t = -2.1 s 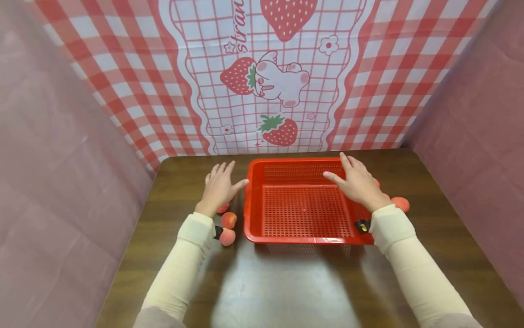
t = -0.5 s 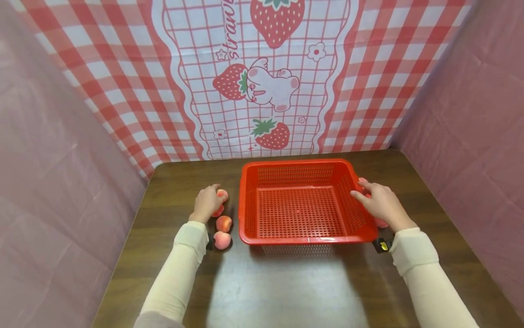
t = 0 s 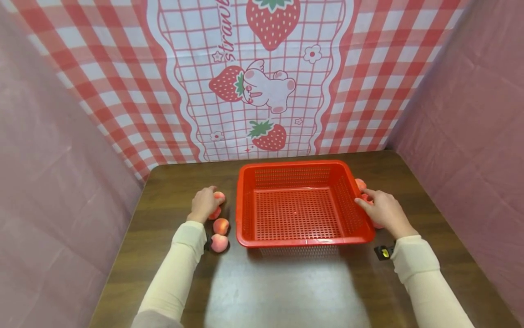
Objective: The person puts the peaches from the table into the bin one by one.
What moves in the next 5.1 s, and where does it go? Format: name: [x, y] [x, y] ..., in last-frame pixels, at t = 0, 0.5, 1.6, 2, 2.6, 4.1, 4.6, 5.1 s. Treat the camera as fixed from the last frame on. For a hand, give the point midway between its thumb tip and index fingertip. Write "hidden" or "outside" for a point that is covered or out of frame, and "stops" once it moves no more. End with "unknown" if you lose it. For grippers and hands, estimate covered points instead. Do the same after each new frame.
pink and yellow peach: [219, 198] [219, 198] [219, 197] [218, 196] [218, 189] [238, 167] [250, 169] [257, 170]
left hand: [226, 192] [224, 194] [223, 196] [224, 197] [223, 188] [245, 166] [256, 169] [262, 170]

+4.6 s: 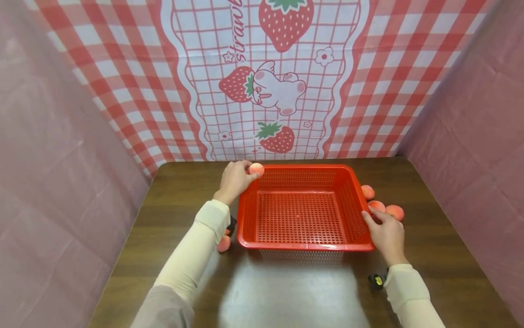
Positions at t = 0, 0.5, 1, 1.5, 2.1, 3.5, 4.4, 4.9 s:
pink and yellow peach: [256, 170] [263, 172] [271, 182] [272, 191] [269, 195] stops
left hand: [262, 171] [268, 172] [273, 183] [274, 191] [273, 191] [276, 183] [264, 177] [250, 179]

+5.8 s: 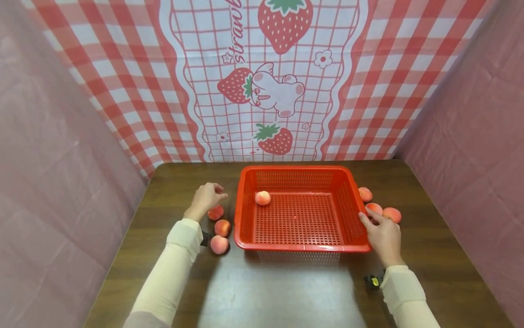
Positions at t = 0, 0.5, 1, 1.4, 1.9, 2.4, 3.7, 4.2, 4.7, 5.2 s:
pink peach: [216, 212] [216, 212] [216, 211] [217, 211] [216, 210] [216, 210] [215, 207] [215, 196] [218, 189] [222, 183]
left hand: [231, 192] [223, 201] [221, 210] [221, 208] [221, 208] [221, 208] [219, 203] [220, 193] [222, 186] [227, 180]

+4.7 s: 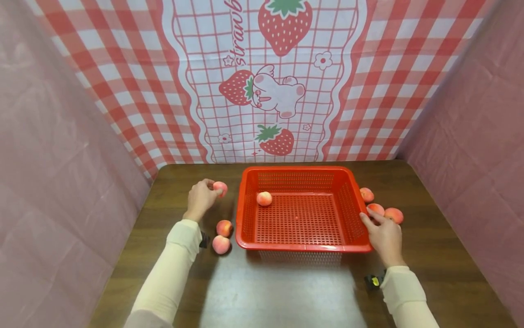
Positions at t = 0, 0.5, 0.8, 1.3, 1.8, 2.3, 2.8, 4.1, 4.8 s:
pink peach: [219, 190] [224, 184] [226, 179] [230, 176] [232, 169] [237, 165] [246, 162] [271, 168] [279, 177]
left hand: [224, 187] [229, 181] [230, 177] [234, 173] [236, 167] [241, 162] [250, 160] [276, 165] [283, 175]

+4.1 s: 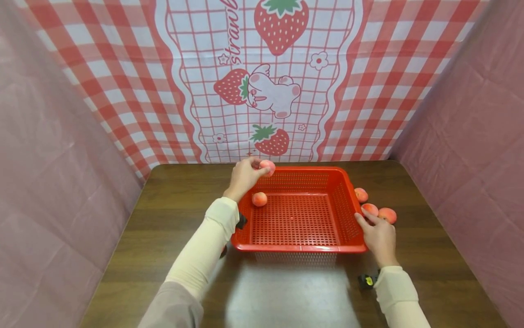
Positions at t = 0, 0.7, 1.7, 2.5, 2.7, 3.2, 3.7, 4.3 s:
pink peach: [267, 169] [275, 178] [278, 193] [278, 198] [278, 198] [278, 193] stops
left hand: [272, 166] [278, 175] [283, 191] [282, 196] [282, 195] [279, 192] [278, 189] [275, 185]

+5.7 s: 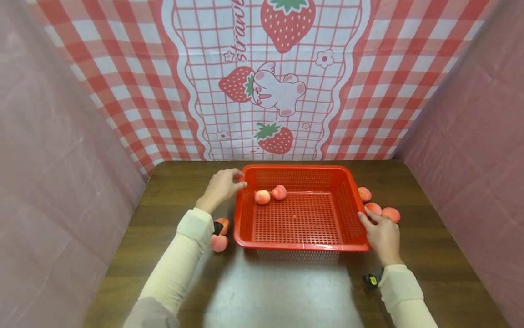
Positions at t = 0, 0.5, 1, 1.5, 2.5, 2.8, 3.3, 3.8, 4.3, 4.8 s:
left hand: [250, 180] [242, 187] [236, 197] [233, 203] [228, 219] [229, 222] [229, 223] [225, 215] stops

